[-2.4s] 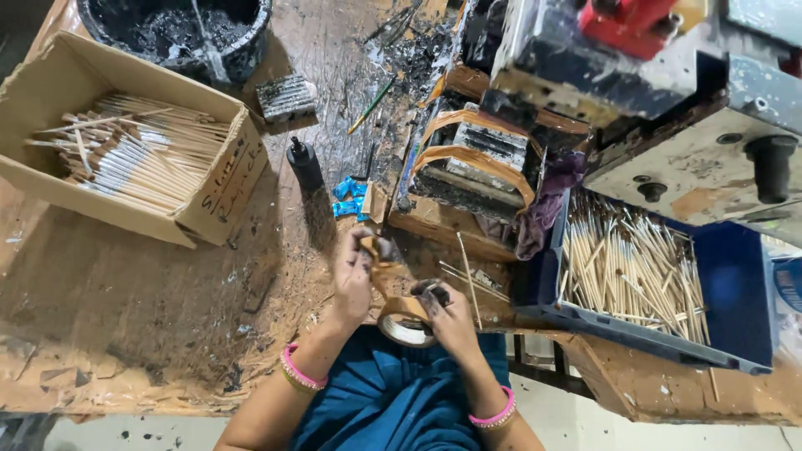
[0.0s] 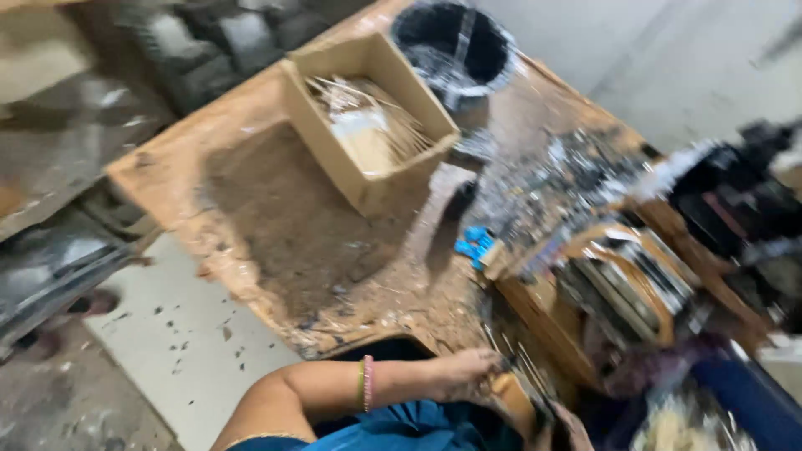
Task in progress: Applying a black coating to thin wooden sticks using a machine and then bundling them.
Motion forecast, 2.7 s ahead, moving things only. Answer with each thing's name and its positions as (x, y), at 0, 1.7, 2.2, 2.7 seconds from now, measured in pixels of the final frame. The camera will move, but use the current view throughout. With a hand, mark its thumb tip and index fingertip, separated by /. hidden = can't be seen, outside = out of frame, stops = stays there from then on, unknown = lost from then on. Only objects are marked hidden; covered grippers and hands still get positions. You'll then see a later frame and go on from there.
brown tape roll: (516, 401) (519, 379) (526, 382) (534, 388)

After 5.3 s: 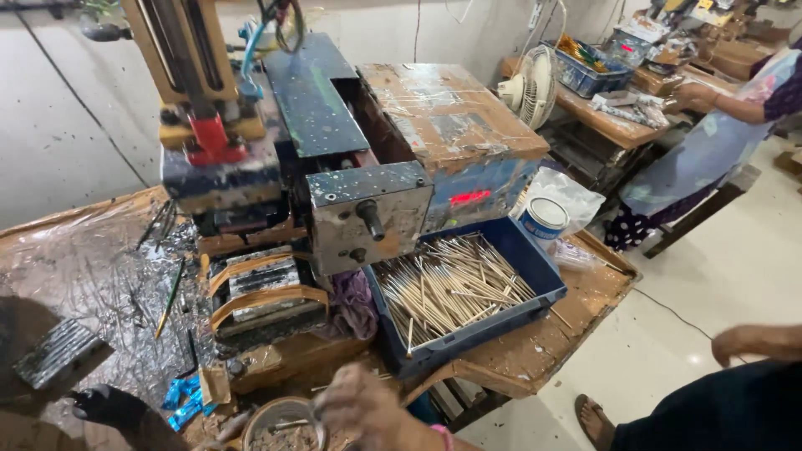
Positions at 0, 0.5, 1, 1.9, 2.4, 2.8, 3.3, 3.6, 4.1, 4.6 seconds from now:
brown tape roll: hidden hidden (251, 440) (331, 337) (307, 265) (310, 257) (313, 252) (303, 255) (315, 261) (300, 262)
right hand: (346, 393)/(367, 365) (402, 272)/(433, 234) (401, 267)/(443, 224) (371, 315)/(369, 301) (377, 258)/(375, 257) (378, 257)/(377, 256) (393, 245)/(387, 240) (380, 248)/(379, 244) (380, 248)/(376, 244) (365, 239)/(354, 242)

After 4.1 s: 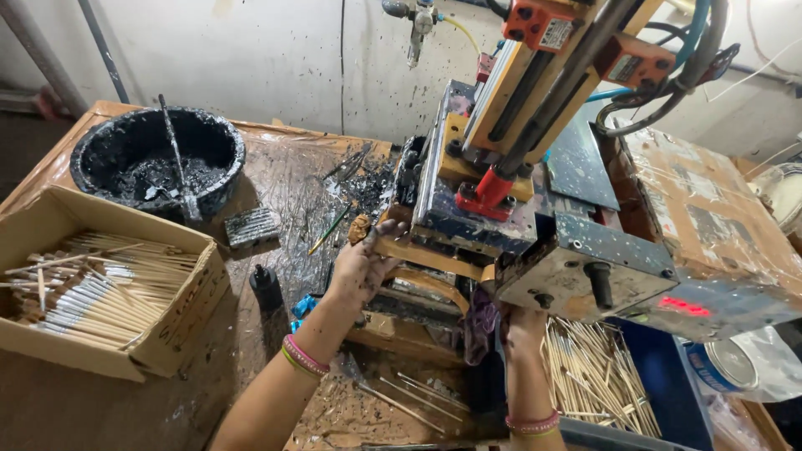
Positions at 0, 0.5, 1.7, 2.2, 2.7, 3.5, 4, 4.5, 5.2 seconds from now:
brown tape roll: (489, 273) (484, 265) hidden (528, 320) (452, 367) (320, 401) (331, 391) stops
right hand: (525, 287)/(522, 281) (520, 272)/(506, 269) (499, 292)/(513, 271) (532, 325)/(544, 316) (452, 354)/(445, 345) (328, 401)/(296, 372) (477, 440)/(456, 434) unknown

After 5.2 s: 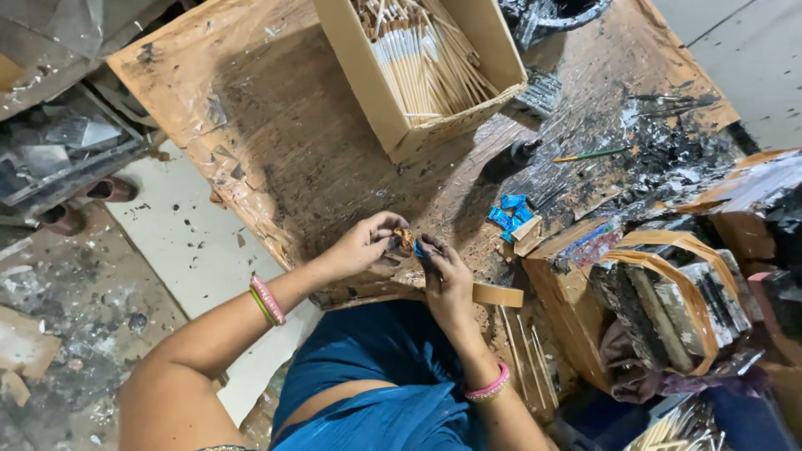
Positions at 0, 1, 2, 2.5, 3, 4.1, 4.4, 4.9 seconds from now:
brown tape roll: (496, 294) (472, 286) (512, 321) (528, 336) (531, 342) (550, 358) (596, 374) (757, 442)
left hand: (396, 248)/(406, 232) (432, 274)/(443, 268) (486, 301)/(504, 270) (503, 315)/(513, 303) (495, 296)/(513, 282) (517, 313)/(539, 303) (570, 343)/(599, 327) (677, 293)/(695, 287)
right hand: (429, 264)/(422, 245) (492, 308)/(499, 276) (499, 336)/(522, 316) (510, 351)/(540, 328) (509, 357)/(540, 344) (521, 381)/(547, 373) (548, 389)/(583, 395) (740, 444)/(760, 445)

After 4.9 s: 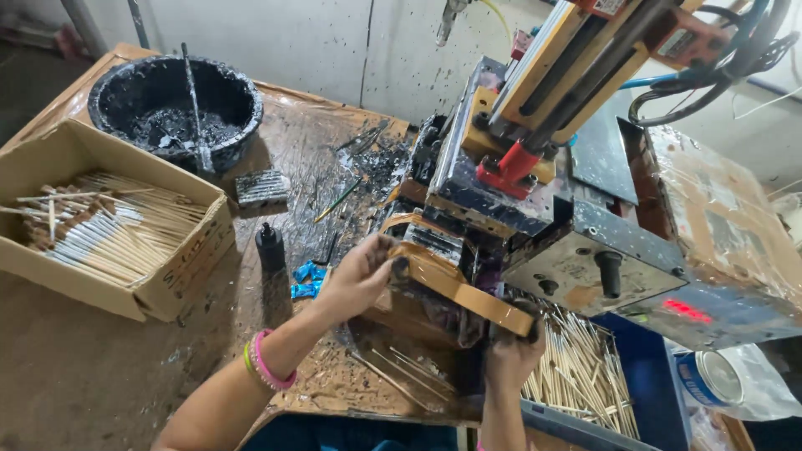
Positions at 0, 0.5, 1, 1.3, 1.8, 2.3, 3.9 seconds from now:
brown tape roll: (499, 312) (490, 257) (493, 260) (490, 266) (521, 341) (433, 367) (289, 388)
left hand: (394, 263)/(399, 251) (392, 199)/(396, 200) (413, 209)/(454, 198) (400, 217)/(407, 202) (366, 243)/(383, 234) (308, 305)/(325, 287) unknown
right hand: (506, 319)/(515, 309) (526, 274)/(521, 274) (529, 280)/(530, 278) (523, 294)/(529, 284) (524, 337)/(533, 325) (437, 362)/(447, 341) (448, 442)/(448, 404)

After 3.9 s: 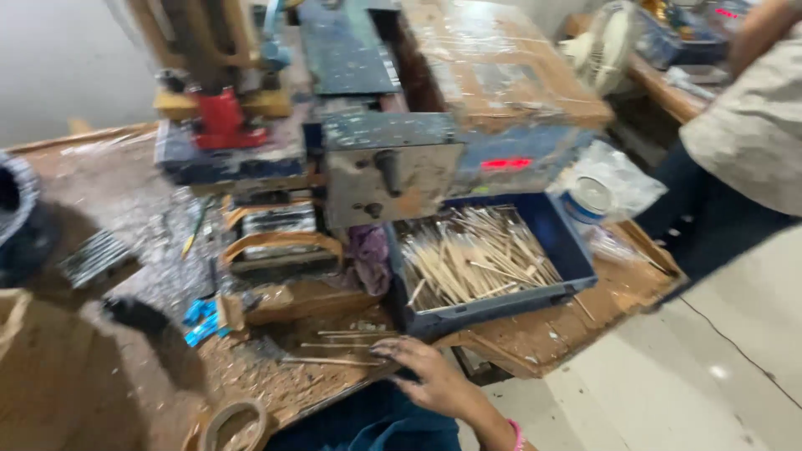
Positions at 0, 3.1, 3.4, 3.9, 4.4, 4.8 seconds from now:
bundle of wooden sticks: hidden (122, 392) (276, 341) (147, 223) (162, 183) (144, 194)
thin wooden stick: hidden hidden (339, 324) (255, 249) (261, 228) (266, 213)
right hand: (391, 384)/(374, 353) (444, 228)/(470, 192) (368, 302)/(363, 290) (318, 249)/(297, 231) (341, 238)/(326, 221) (326, 233)/(317, 219)

